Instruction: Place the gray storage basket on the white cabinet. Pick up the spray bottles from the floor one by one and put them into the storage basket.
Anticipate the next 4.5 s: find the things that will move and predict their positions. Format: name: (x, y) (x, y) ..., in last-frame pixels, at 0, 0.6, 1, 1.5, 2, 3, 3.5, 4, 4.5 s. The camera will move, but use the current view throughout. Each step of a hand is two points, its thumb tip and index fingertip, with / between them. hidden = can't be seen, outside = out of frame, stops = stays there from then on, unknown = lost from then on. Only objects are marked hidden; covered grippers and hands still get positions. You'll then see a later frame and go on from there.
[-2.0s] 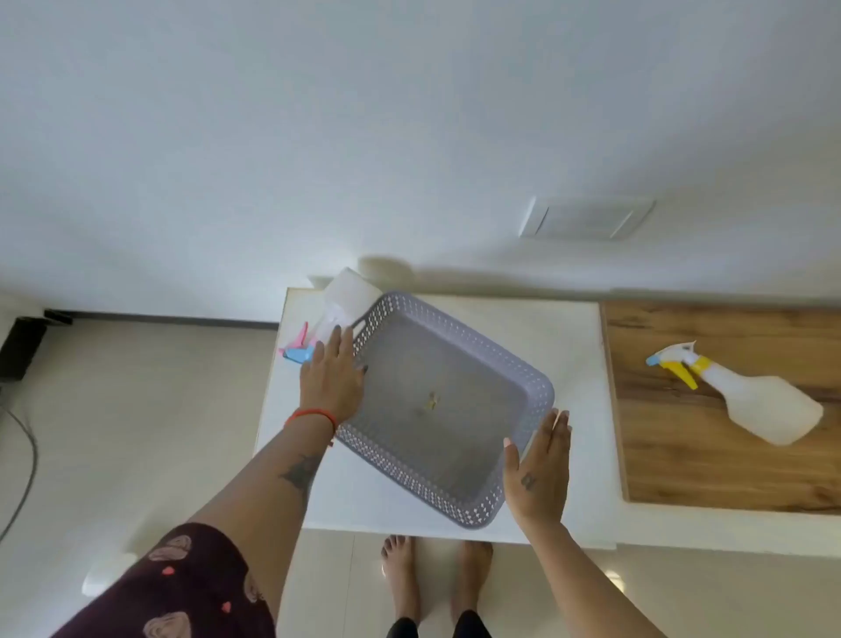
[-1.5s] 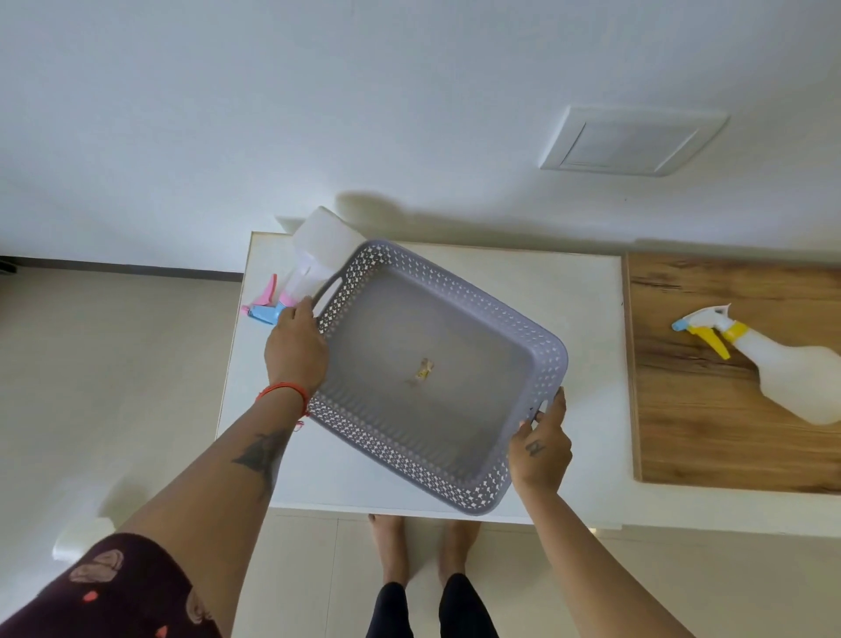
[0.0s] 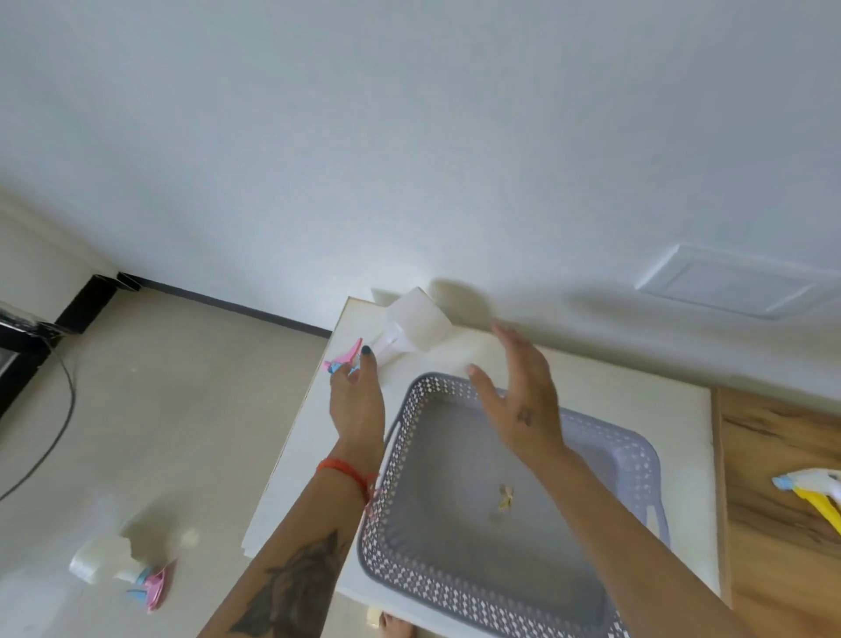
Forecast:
spray bottle with blue head and pink trigger: (398, 332) (388, 331) (427, 319) (464, 424) (452, 416) (433, 412) stops
spray bottle with yellow trigger and blue nozzle: (815, 489) (815, 489) (815, 489) (815, 489) (815, 489) (815, 489) (815, 513) (771, 508) (653, 490)
left hand: (365, 350)/(357, 361) (376, 340)/(389, 348) (427, 343)/(407, 303) (463, 460)/(449, 400) (456, 457)/(440, 400) outside/(840, 518) outside outside (664, 552)/(663, 474)
right hand: (473, 366)/(496, 324) (407, 351)/(398, 301) (426, 364)/(478, 302) (436, 458)/(477, 400) (432, 453)/(474, 397) outside outside outside (680, 496)/(680, 460)

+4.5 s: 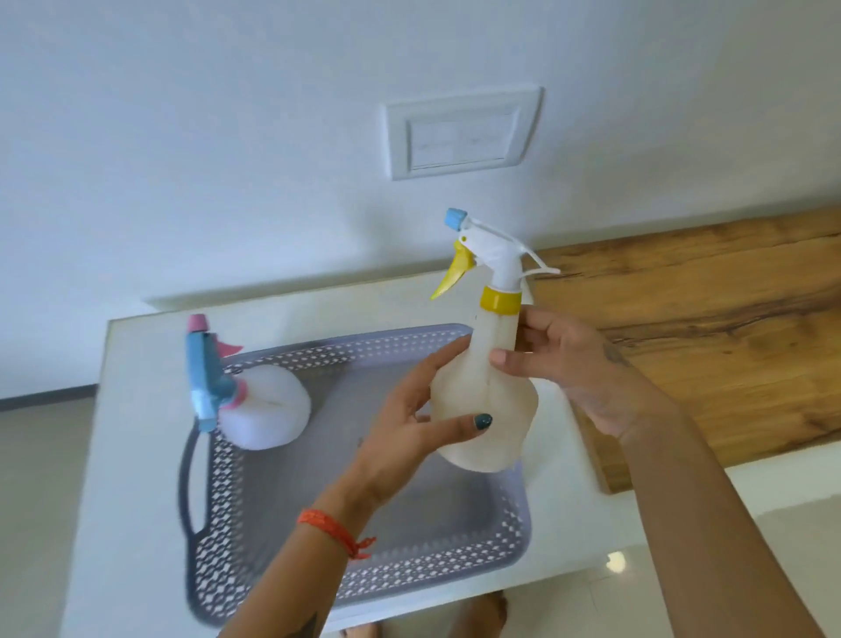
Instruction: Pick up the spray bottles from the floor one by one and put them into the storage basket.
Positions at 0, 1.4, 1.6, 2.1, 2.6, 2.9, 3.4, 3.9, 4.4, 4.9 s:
spray bottle with yellow trigger and blue nozzle: (488, 368) (352, 370) (341, 367) stops
left hand: (481, 419)/(463, 345) (334, 442)/(310, 411) (394, 467)/(375, 445) outside outside outside outside outside outside outside
right hand: (478, 358)/(472, 324) (362, 412)/(382, 356) (443, 436)/(478, 394) outside outside outside outside outside outside outside

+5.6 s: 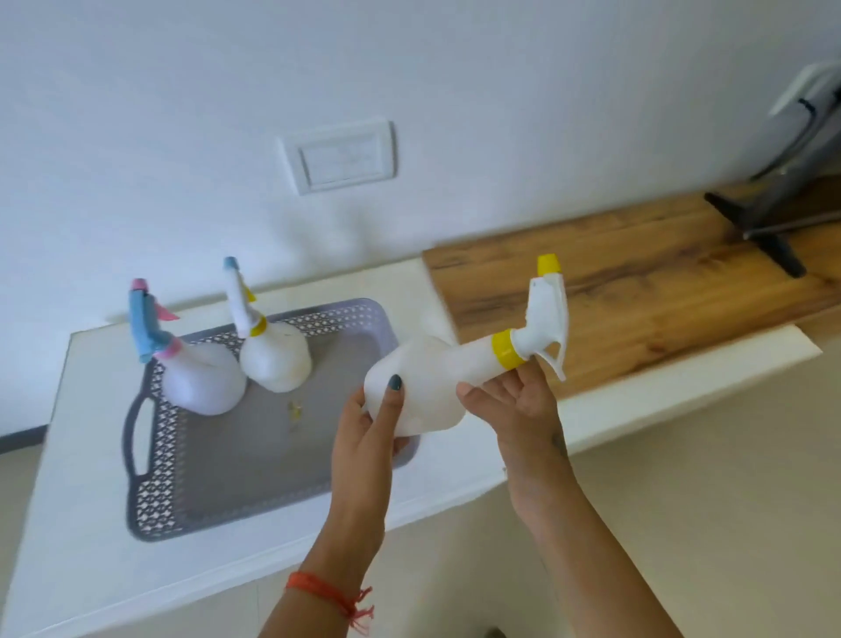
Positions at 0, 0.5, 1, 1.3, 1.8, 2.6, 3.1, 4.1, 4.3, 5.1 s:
spray bottle with yellow nozzle and collar: (453, 372) (351, 331) (338, 329) stops
left hand: (395, 381)/(394, 373) (334, 379)/(329, 351) (330, 366)/(314, 353) (327, 373)/(320, 360) (588, 466)/(583, 447) unknown
right hand: (453, 382)/(472, 340) (341, 334)/(357, 308) (327, 329)/(342, 304) (359, 336)/(369, 303) (647, 469)/(649, 447) unknown

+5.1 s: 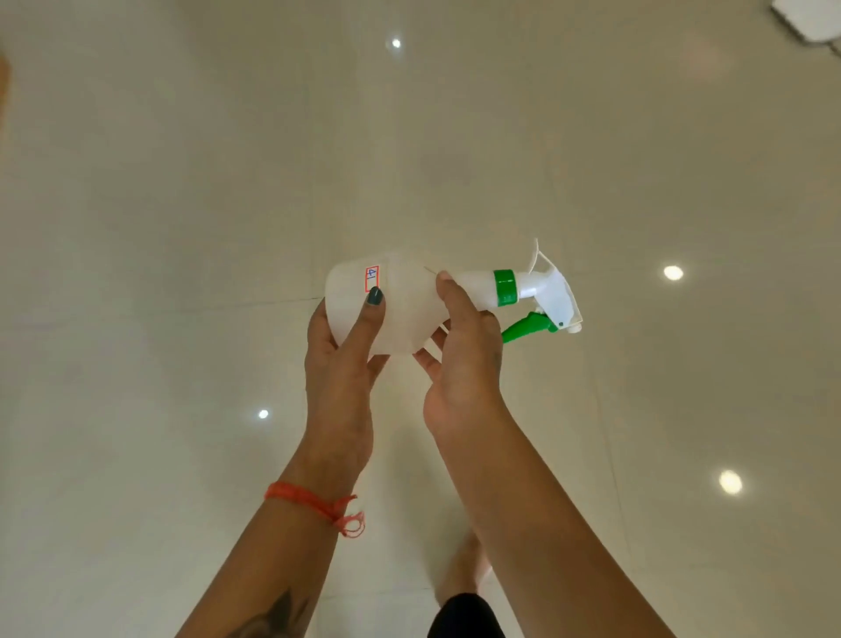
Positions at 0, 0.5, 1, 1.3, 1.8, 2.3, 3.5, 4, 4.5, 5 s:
spray bottle with green trigger: (427, 300) outside outside outside outside outside outside stops
left hand: (375, 299)/(350, 280) outside unknown
right hand: (436, 280)/(444, 288) outside unknown

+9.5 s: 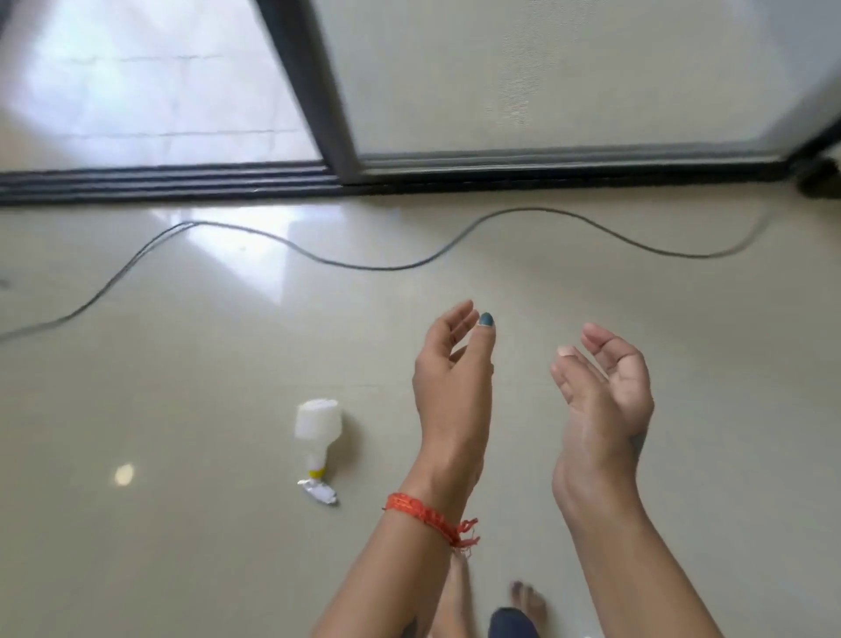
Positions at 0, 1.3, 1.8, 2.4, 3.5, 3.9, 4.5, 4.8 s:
spray bottle with white head and yellow collar: (318, 441) (311, 426) (391, 324) outside hidden hidden hidden hidden
left hand: (473, 325)/(464, 303) (301, 422)/(321, 425) (389, 308)/(388, 318) outside unknown
right hand: (546, 350)/(566, 331) (299, 412)/(303, 384) (418, 308)/(450, 268) outside unknown

